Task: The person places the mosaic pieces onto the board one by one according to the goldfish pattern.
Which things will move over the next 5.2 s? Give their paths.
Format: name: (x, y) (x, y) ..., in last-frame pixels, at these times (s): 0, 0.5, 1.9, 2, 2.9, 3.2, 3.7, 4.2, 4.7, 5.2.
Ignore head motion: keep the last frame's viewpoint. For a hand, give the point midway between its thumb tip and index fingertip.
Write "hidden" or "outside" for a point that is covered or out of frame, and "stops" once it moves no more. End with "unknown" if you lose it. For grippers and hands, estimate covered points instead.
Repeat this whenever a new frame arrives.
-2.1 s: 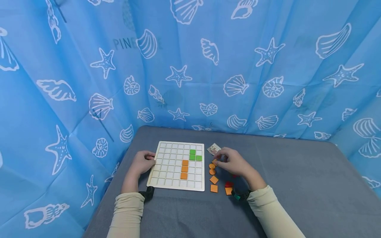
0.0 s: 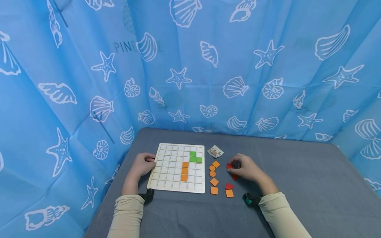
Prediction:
red quarter-circle tile: (229, 167) (223, 164) (188, 177) stops
right hand: (232, 168) (226, 166) (190, 179) (191, 179) (193, 180) (193, 180) (193, 179) (210, 168) (222, 167) (219, 166)

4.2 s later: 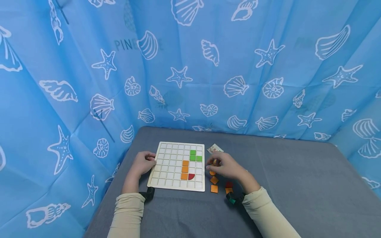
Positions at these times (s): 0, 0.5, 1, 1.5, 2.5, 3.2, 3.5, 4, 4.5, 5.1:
orange square tile: (216, 163) (216, 163) (216, 163) (217, 164) (198, 159) (179, 161) stops
right hand: (210, 167) (222, 166) (219, 164) (219, 166) (200, 162) (181, 163) (181, 164) (181, 164) (182, 163) (200, 156)

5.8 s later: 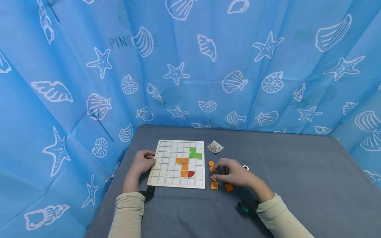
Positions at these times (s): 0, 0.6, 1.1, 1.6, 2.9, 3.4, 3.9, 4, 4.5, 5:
orange square tile: (214, 186) (214, 186) (215, 187) (214, 188) (207, 181) (185, 167) (178, 166) stops
right hand: (216, 175) (216, 187) (217, 189) (218, 190) (210, 184) (188, 169) (181, 167) (181, 168) (181, 168) (183, 165)

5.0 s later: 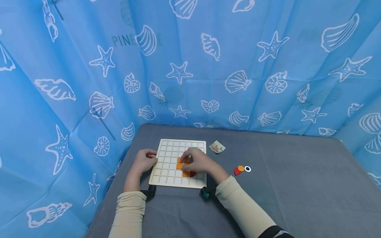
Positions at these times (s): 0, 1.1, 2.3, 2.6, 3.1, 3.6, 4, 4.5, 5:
orange square tile: hidden (215, 176) (216, 177) (216, 177) (216, 176) (205, 174) (188, 172) (179, 172) (179, 173)
right hand: (185, 165) (218, 176) (221, 179) (221, 179) (221, 179) (208, 176) (192, 174) (184, 174) (183, 174)

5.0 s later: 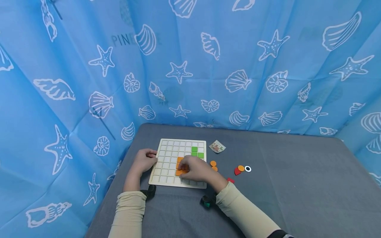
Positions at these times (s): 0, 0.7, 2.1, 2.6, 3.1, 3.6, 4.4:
red quarter-circle tile: (237, 172) (237, 172) (237, 172) (237, 172) (232, 172) (217, 168) (178, 172)
right hand: (183, 174) (190, 169) (239, 172) (239, 172) (236, 172) (221, 169) (182, 172)

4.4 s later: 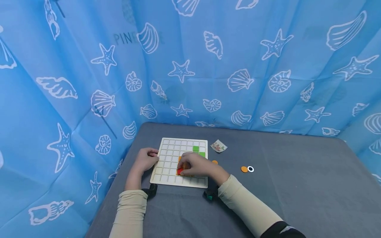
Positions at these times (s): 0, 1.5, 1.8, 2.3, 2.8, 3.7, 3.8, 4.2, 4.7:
black and white eye disc: (251, 169) (251, 169) (251, 169) (251, 169) (251, 169) (251, 169) (251, 169) (251, 170) (254, 161)
right hand: (183, 172) (175, 173) (175, 174) (184, 170) (221, 163) (254, 170) (255, 170) (255, 171) (257, 162)

